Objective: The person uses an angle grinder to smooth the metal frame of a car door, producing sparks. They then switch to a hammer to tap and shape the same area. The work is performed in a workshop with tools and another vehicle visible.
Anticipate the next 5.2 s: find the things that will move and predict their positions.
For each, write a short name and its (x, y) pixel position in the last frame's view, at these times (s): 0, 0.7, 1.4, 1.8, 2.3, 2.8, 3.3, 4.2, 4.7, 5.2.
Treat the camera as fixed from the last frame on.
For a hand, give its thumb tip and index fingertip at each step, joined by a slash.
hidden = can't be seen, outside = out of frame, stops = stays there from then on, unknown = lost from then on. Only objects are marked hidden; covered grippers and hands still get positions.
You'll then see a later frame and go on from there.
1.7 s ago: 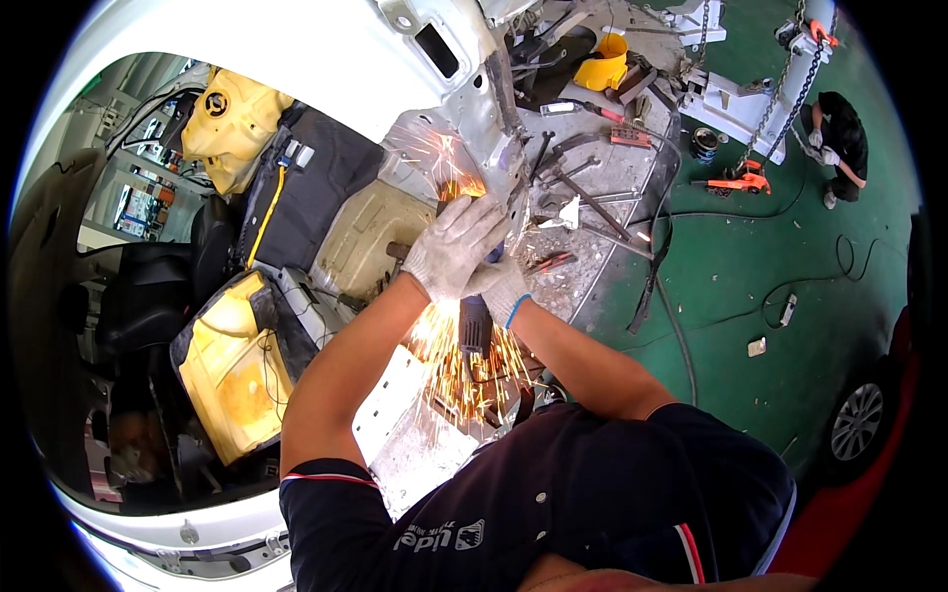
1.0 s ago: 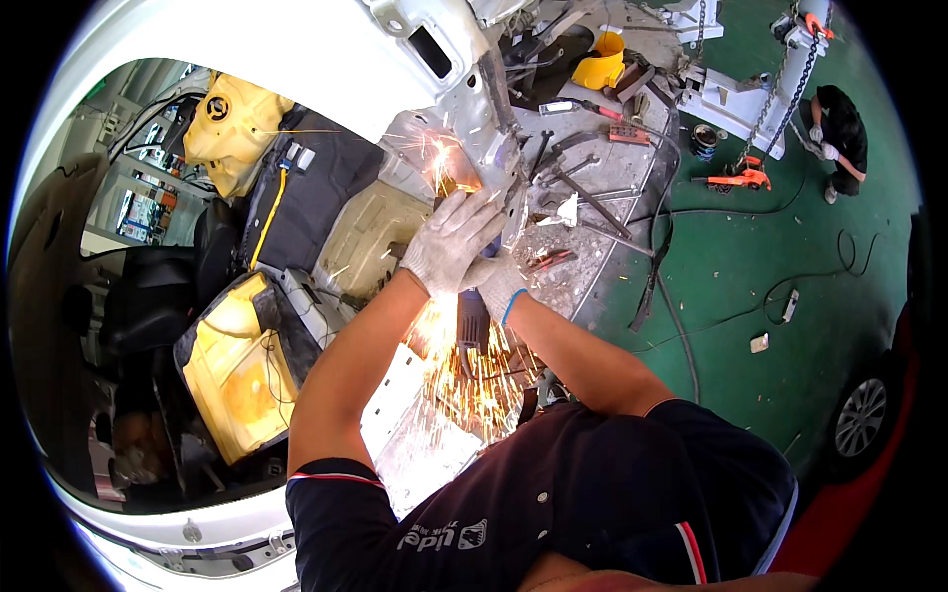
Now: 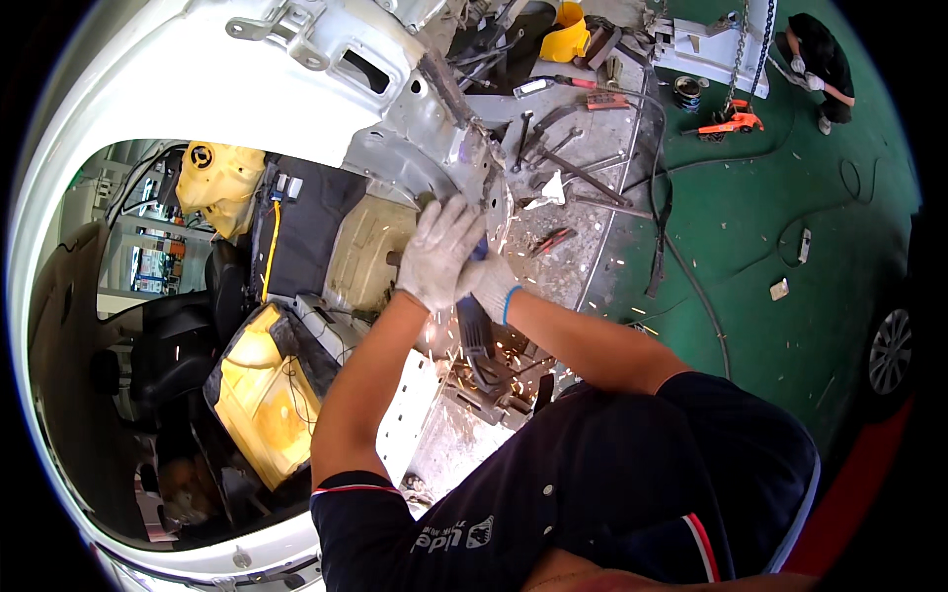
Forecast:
angle grinder: (467, 278) (466, 275) (467, 268) (467, 268) (466, 270) (478, 297) (466, 272) (465, 265) (463, 262) (459, 260)
left hand: (478, 267)/(479, 220) (482, 257)/(478, 215) (483, 247)/(479, 205) (483, 248)/(481, 206) (482, 248)/(481, 207) (490, 285)/(493, 242) (476, 249)/(476, 207) (473, 246)/(471, 201) (470, 243)/(468, 196) (463, 238)/(465, 198)
right hand: (458, 266)/(448, 264) (460, 272)/(454, 273) (455, 266)/(446, 269) (458, 266)/(451, 267) (457, 272)/(450, 274) (471, 303)/(470, 297) (450, 271)/(454, 253) (455, 252)/(459, 246) stops

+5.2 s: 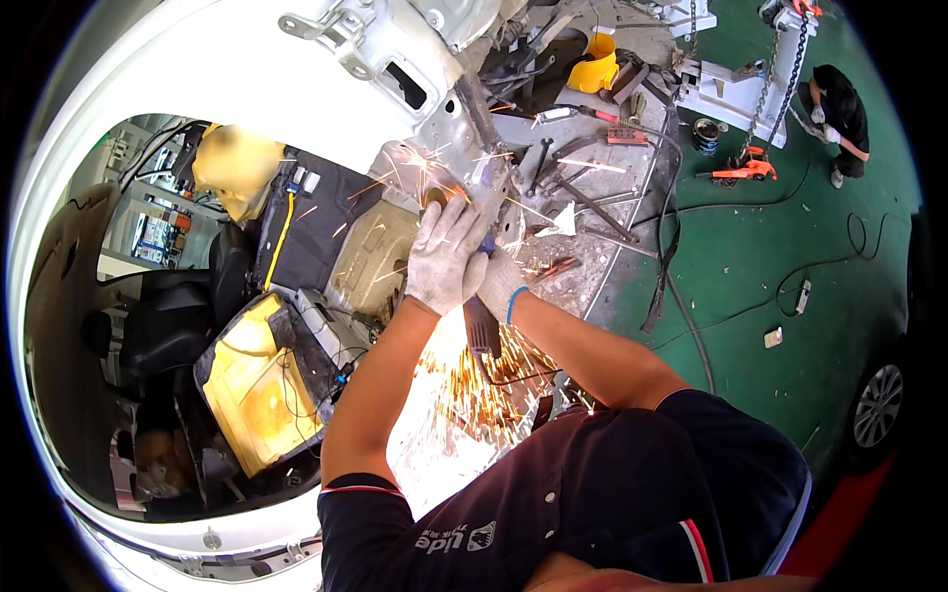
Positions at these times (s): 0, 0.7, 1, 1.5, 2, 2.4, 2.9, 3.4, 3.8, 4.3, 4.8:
angle grinder: (470, 275) (472, 273) (471, 272) (483, 289) (474, 273) (472, 270) (469, 266) (467, 264) (466, 261) stops
left hand: (478, 255)/(486, 217) (479, 251)/(488, 214) (479, 252)/(486, 208) (491, 271)/(495, 232) (483, 254)/(484, 214) (478, 251)/(485, 211) (476, 244)/(482, 205) (474, 242)/(481, 203) (474, 239)/(480, 201) (472, 232)/(478, 194) (471, 232)/(477, 193)
right hand: (462, 267)/(466, 257) (462, 265)/(467, 257) (458, 261)/(467, 254) (477, 285)/(478, 280) (463, 261)/(466, 259) (463, 264)/(469, 256) (459, 252)/(458, 253) (455, 258)/(461, 249) (451, 251)/(461, 241) (448, 251)/(455, 242) (451, 244)/(459, 241)

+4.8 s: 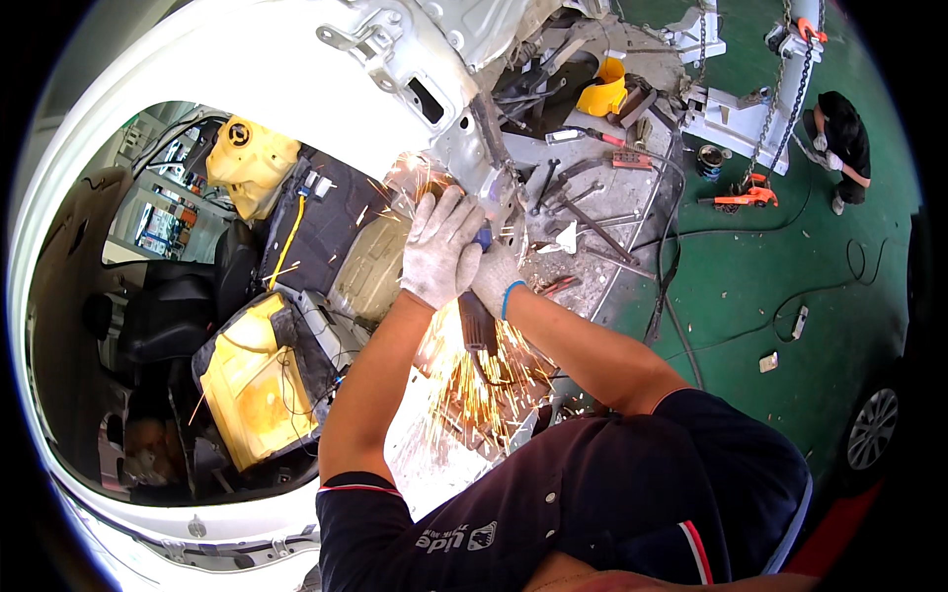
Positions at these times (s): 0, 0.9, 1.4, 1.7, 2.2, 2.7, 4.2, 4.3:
angle grinder: (465, 268) (459, 268) (497, 321) (509, 344) (532, 325) (511, 276) (496, 251) (495, 252)
left hand: (474, 244)/(482, 208) (464, 242)/(472, 206) (505, 301)/(504, 271) (520, 326)/(511, 294) (546, 318)/(531, 282) (517, 284)/(491, 241) (467, 248)/(446, 207) (467, 247)/(445, 207)
right hand: (454, 256)/(462, 254) (449, 250)/(461, 250) (486, 311)/(485, 292) (503, 321)/(489, 305) (539, 305)/(521, 297) (511, 263)/(514, 230) (499, 246)/(518, 222) (497, 245)/(515, 222)

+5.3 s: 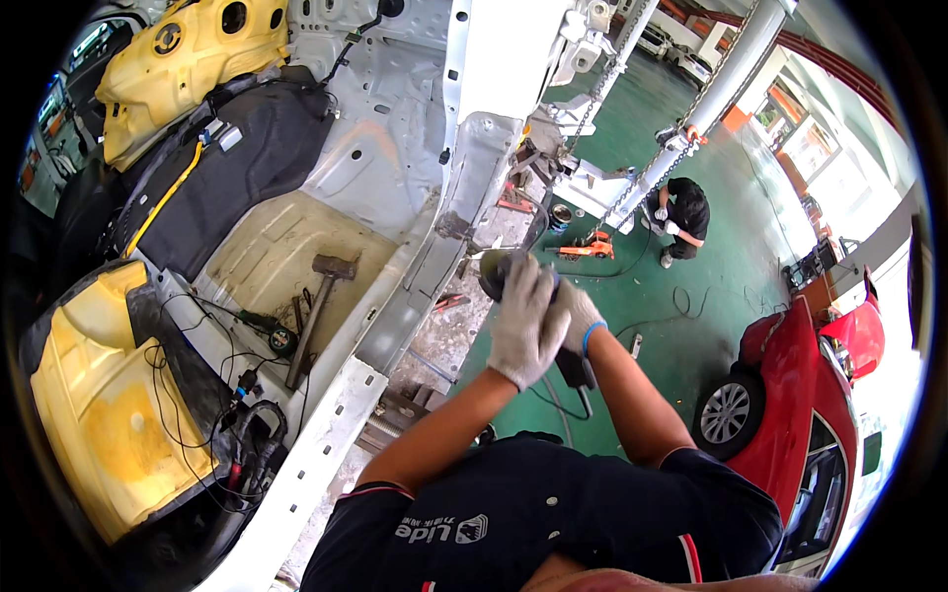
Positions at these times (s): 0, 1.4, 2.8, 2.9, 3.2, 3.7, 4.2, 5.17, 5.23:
angle grinder: (545, 323) (520, 454) (330, 537) (336, 533) (318, 531) stops
left hand: (564, 313)/(551, 272) (532, 454)/(529, 445) (360, 529)/(353, 552) (369, 528)/(355, 550) (380, 501)/(359, 517) (403, 552)/(404, 568) (385, 581)/(387, 587) (364, 517)/(365, 511) (343, 488)/(343, 480)
right hand: (529, 314)/(535, 292) (497, 438)/(502, 446) (599, 473)/(604, 475) (596, 476)/(600, 476) (587, 470)/(590, 468) (553, 383)/(560, 386) (539, 433)/(546, 431) (512, 410)/(513, 415) (514, 400)/(513, 405)

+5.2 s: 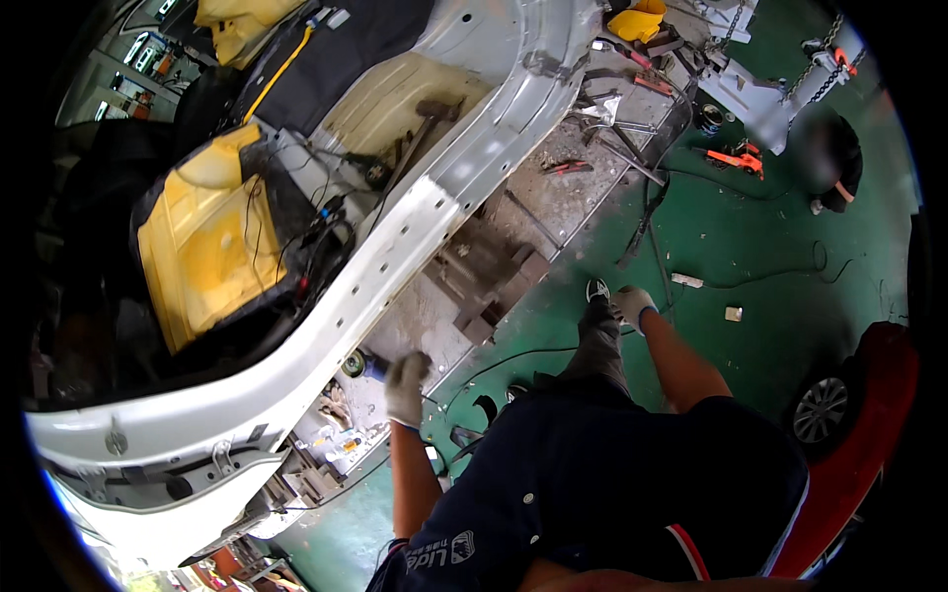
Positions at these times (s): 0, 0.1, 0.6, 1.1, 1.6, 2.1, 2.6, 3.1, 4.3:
heavy steel hammer: (422, 135) (422, 135) (422, 135) (398, 165) (408, 135) (351, 98) (502, 97) (620, 187) (685, 270)
steel chisel: hidden hidden hidden hidden hidden (337, 168) (465, 237) (538, 304) hidden
left hand: (412, 359)/(419, 355) (395, 320)/(401, 313) (379, 198)/(353, 193) (377, 206)/(366, 180) (376, 179)/(372, 180) (338, 161)/(333, 134) (457, 217)/(441, 155) (553, 304)/(532, 285) (321, 225)/(319, 213)
right hand: (610, 296)/(610, 302) (616, 287)/(615, 293) (631, 243)/(631, 243) (703, 309)/(709, 310) (669, 316)/(670, 321) (672, 309)/(675, 312) (563, 196)/(538, 184) (612, 155)/(613, 162) (690, 246)/(682, 252)

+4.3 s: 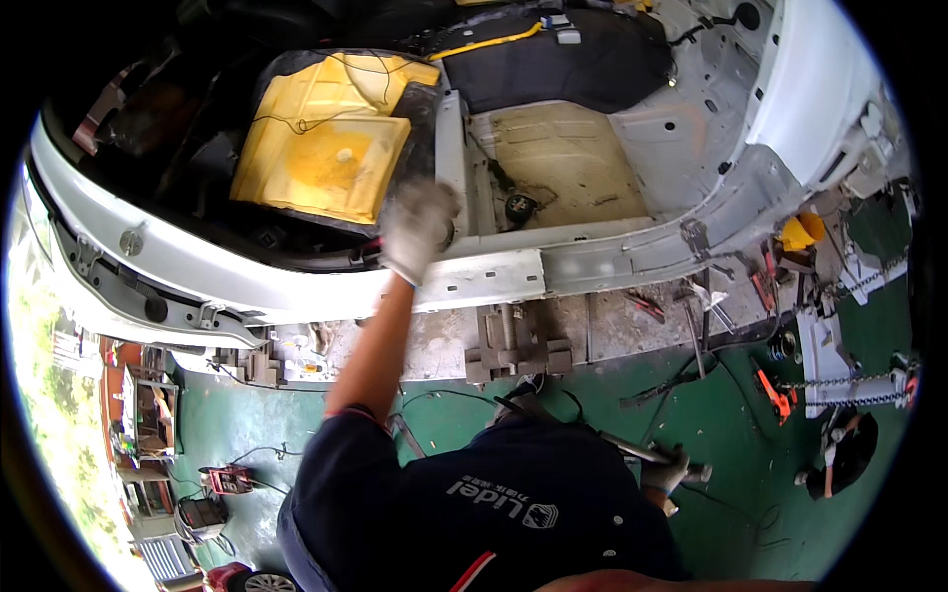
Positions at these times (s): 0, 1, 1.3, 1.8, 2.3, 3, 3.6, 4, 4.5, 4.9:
heavy steel hammer: (662, 460) (676, 499) (667, 518) (647, 548) (634, 552) (732, 455) (719, 378) (752, 425) (783, 442) (757, 413)
steel chisel: hidden (566, 281) (615, 338) (672, 359) (667, 326) (673, 294) (675, 291) (675, 295) stops
left hand: (444, 213)/(450, 202) (578, 284)/(581, 276) (633, 317)/(655, 319) (689, 371)/(698, 358) (695, 357)/(677, 346) (704, 321)/(691, 309) (701, 315)/(694, 302) (702, 321)/(695, 308) (698, 318)/(692, 310) (697, 323)/(691, 315)
right hand: (682, 448)/(672, 447) (702, 482)/(698, 483) (689, 505)/(686, 506) (663, 531)/(658, 537) (642, 537)/(641, 541) (737, 432)/(735, 428) (707, 363)/(709, 364) (744, 415)/(724, 391) (781, 429)/(764, 422) (754, 409)/(733, 402)

